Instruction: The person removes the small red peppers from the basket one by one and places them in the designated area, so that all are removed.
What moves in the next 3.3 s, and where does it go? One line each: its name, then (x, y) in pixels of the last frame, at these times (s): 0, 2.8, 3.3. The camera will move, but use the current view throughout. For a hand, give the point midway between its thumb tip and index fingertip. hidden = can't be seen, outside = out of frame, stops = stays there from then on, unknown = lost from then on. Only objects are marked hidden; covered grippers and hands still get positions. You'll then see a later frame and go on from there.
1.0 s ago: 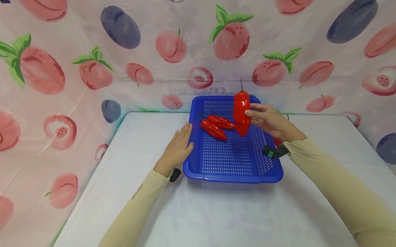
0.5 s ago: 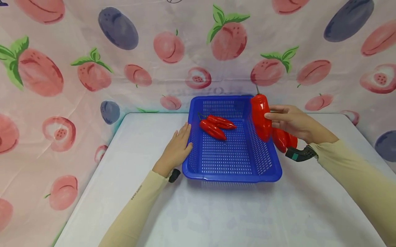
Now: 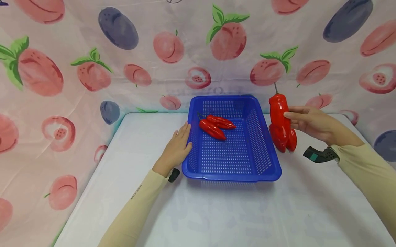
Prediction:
red pepper: (280, 115) (314, 125) (310, 128)
right hand: (282, 111) (318, 122) (313, 124)

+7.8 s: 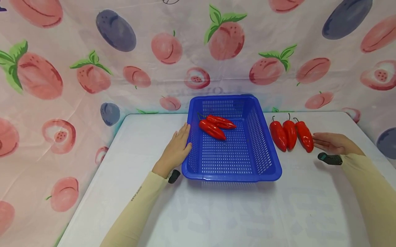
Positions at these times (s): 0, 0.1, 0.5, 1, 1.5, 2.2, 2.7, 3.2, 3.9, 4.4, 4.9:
right hand: (314, 133) (314, 133) (316, 134) (313, 134) (315, 134) (314, 133) (315, 133) (318, 130) (321, 116) unknown

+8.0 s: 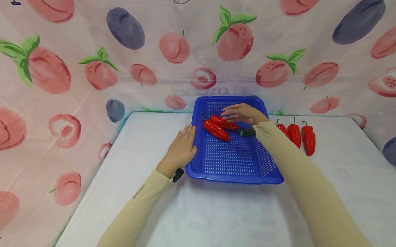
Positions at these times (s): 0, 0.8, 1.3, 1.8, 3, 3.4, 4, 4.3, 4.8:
red pepper: (217, 130) (217, 130) (217, 130) (217, 130) (213, 132) (212, 132) (207, 133) stops
right hand: (227, 111) (224, 117) (225, 119) (224, 119) (219, 128) (217, 131) (213, 131) (211, 130) (210, 129)

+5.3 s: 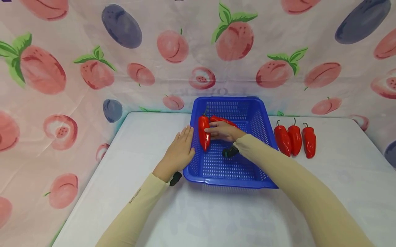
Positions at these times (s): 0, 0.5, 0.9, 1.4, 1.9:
red pepper: (204, 132) (208, 123) (213, 116) (228, 112) (256, 109)
right hand: (207, 127) (210, 119) (215, 113) (230, 107) (258, 103)

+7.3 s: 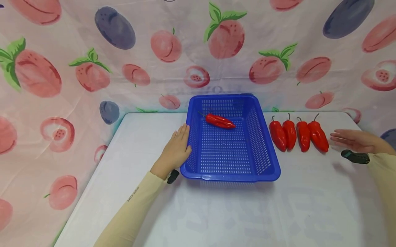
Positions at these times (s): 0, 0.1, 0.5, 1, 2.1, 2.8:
right hand: (335, 130) (336, 127) (331, 113) (303, 101) (240, 106) (230, 109)

